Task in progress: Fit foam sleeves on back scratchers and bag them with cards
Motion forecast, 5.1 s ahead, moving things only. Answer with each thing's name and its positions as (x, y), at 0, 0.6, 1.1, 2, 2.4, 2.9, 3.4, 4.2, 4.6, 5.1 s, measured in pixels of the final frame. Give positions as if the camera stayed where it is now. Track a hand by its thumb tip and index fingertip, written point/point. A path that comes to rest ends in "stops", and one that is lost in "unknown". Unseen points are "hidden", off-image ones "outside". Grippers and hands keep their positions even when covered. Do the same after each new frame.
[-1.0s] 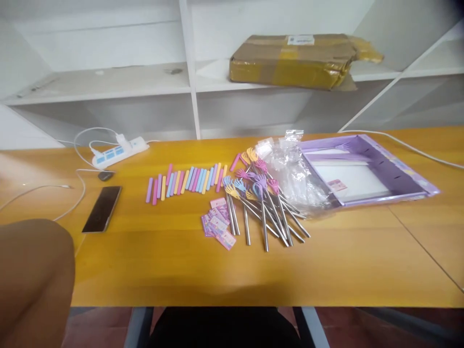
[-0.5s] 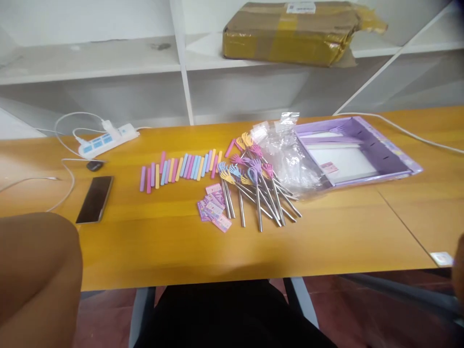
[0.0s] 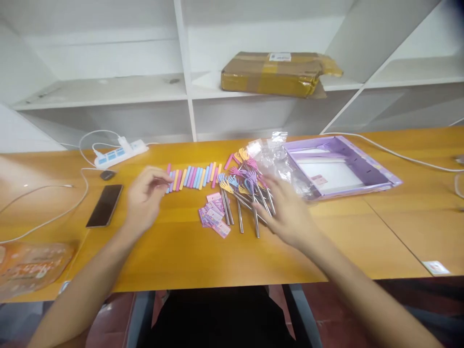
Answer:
purple foam sleeve: hidden hidden (150, 187) (195, 200) (192, 205) (193, 208) (193, 213) (186, 205) (189, 210) (192, 214)
purple telescopic back scratcher: hidden hidden hidden (264, 183) (239, 196) (237, 199) (234, 203) (225, 196) (224, 202) (221, 208)
left hand: (160, 186)/(166, 185) (157, 189)/(151, 184) (152, 192)/(148, 187) (191, 202)/(198, 200) (187, 208)/(196, 200) (187, 211)/(198, 203) (185, 214)/(197, 207) (184, 207)/(191, 201) (187, 211)/(193, 205) (192, 216)/(197, 209)
right hand: (252, 206)/(257, 182) (244, 191)/(246, 177) (269, 182)/(271, 186) (276, 166)/(267, 179) (245, 189)/(237, 196) (241, 193)/(232, 198) (239, 196)/(231, 206) (245, 187)/(244, 188) (242, 196)/(241, 198) (234, 205)/(234, 207)

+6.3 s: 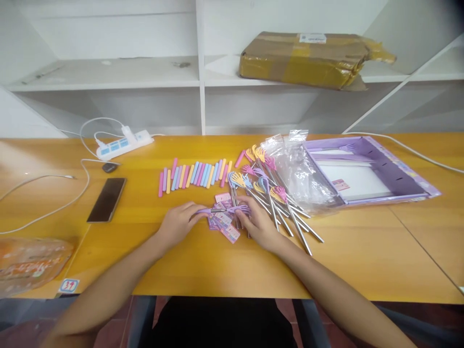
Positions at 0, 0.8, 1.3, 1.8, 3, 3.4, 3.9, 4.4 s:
purple foam sleeve: (202, 212) (151, 206) (144, 233) (146, 231) (202, 229) (210, 236) (210, 236) hidden
purple telescopic back scratcher: (223, 210) (241, 209) (260, 229) (262, 228) (227, 231) (227, 238) (226, 241) (242, 232)
left hand: (205, 215)/(206, 210) (152, 212)/(157, 213) (147, 231)/(140, 236) (151, 234)/(146, 235) (206, 233)/(206, 226) (212, 240)/(213, 233) (202, 237)/(200, 237) (127, 221)/(127, 228)
right hand: (237, 212)/(233, 204) (327, 217)/(309, 211) (371, 233)/(361, 224) (369, 231)/(363, 231) (242, 234)/(239, 229) (238, 238)/(231, 234) (251, 243)/(238, 236) (361, 237)/(335, 231)

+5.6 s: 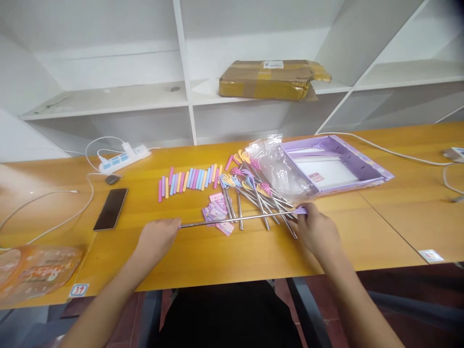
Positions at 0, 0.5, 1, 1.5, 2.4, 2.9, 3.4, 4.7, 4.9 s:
purple foam sleeve: hidden hidden hidden hidden (141, 232) (150, 230) (156, 227) (201, 203) (194, 206)
purple telescopic back scratcher: (241, 218) (217, 224) (218, 229) (215, 229) (235, 227) (246, 225) (249, 222) (219, 197) (211, 199)
left hand: (168, 229)/(170, 232) (195, 229)/(198, 231) (201, 231)/(202, 233) (193, 229)/(193, 232) (136, 225)/(136, 233) (155, 229)/(145, 234) (153, 231)/(154, 229) (203, 206)/(203, 202) (196, 207)/(198, 205)
right hand: (299, 213)/(300, 211) (235, 227)/(231, 223) (235, 228)/(226, 225) (229, 227)/(226, 228) (319, 220)/(318, 225) (328, 220)/(328, 218) (334, 218)/(332, 214) (240, 194)/(237, 195) (231, 196)/(230, 190)

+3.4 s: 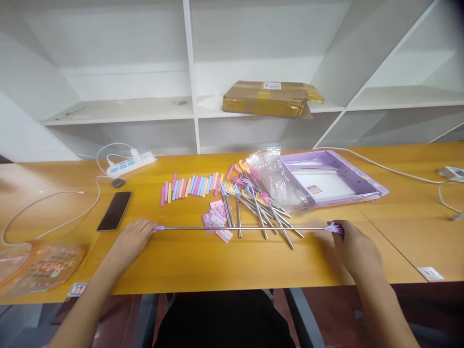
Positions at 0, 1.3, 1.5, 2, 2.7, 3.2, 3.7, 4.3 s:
purple foam sleeve: (157, 228) (202, 207) (195, 209) (187, 203) (192, 211) (203, 230) (214, 213) (217, 215)
purple telescopic back scratcher: (248, 228) (219, 202) (212, 203) (195, 187) (204, 194) (223, 210) (234, 201) (201, 204)
clear plastic bag: hidden hidden hidden hidden (267, 173) (217, 230) (210, 221) (170, 191)
left hand: (155, 231)/(155, 230) (204, 209)/(204, 206) (197, 210)/(199, 208) (188, 205)/(194, 202) (198, 210)/(202, 211) (219, 235)/(219, 236) (213, 228)/(213, 233) (183, 197)/(184, 202)
right hand: (331, 228)/(330, 225) (240, 200)/(237, 201) (231, 202)/(230, 196) (272, 182)/(284, 177) (263, 175)/(261, 179) (217, 214)/(223, 227) (229, 200)/(226, 206) (222, 215)/(229, 226)

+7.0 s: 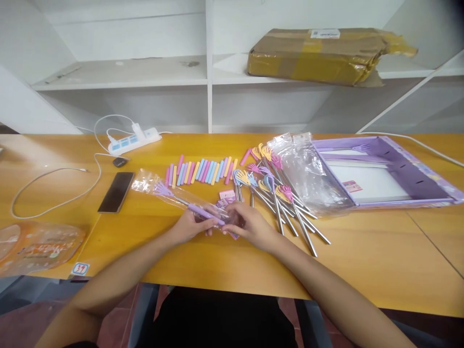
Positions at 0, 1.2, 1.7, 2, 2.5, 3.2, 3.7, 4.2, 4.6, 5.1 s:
purple foam sleeve: (202, 213) (209, 218) (215, 222) (221, 262) (213, 305) (210, 299) stops
purple telescopic back scratcher: (179, 200) (189, 199) (196, 200) (225, 225) (215, 264) stops
clear plastic bag: (178, 200) (187, 198) (194, 200) (224, 233) (216, 274) stops
left hand: (218, 221)/(216, 220) (224, 233)/(223, 230) (224, 235)/(222, 233) (217, 269)/(221, 260) (214, 212)/(212, 203) (212, 208)/(212, 212) (213, 205)/(216, 209) (216, 215)/(218, 208) (217, 216)/(217, 207) (216, 214)/(217, 204)
right hand: (221, 231)/(225, 216) (223, 224)/(225, 217) (225, 223)/(235, 236) (226, 222)/(228, 227) (212, 259)/(218, 267) (225, 222)/(231, 211) (234, 211)/(236, 210) (230, 207)/(232, 205) (229, 211)/(226, 206) (229, 211)/(222, 209)

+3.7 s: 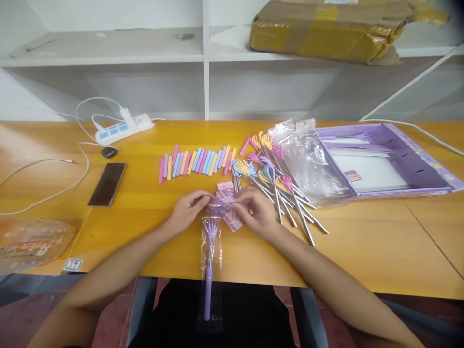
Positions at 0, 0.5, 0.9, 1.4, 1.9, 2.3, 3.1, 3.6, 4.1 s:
small pink printed card: (224, 201) (221, 199) (218, 200) (217, 204) (220, 203) (218, 207) stops
left hand: (210, 198)/(214, 201) (214, 207)/(216, 200) (215, 208)/(215, 199) (214, 207)/(214, 196) (216, 211)/(220, 204) (217, 212)/(218, 204) (218, 215)/(215, 209) (216, 209)/(215, 208) (218, 215)/(215, 210)
right hand: (233, 204)/(235, 203) (229, 199)/(230, 197) (228, 203)/(224, 198) (228, 203)/(220, 201) (230, 201)/(221, 200) (231, 201)/(222, 199) (221, 215)/(221, 204) (219, 221)/(217, 207) (221, 217)/(218, 207)

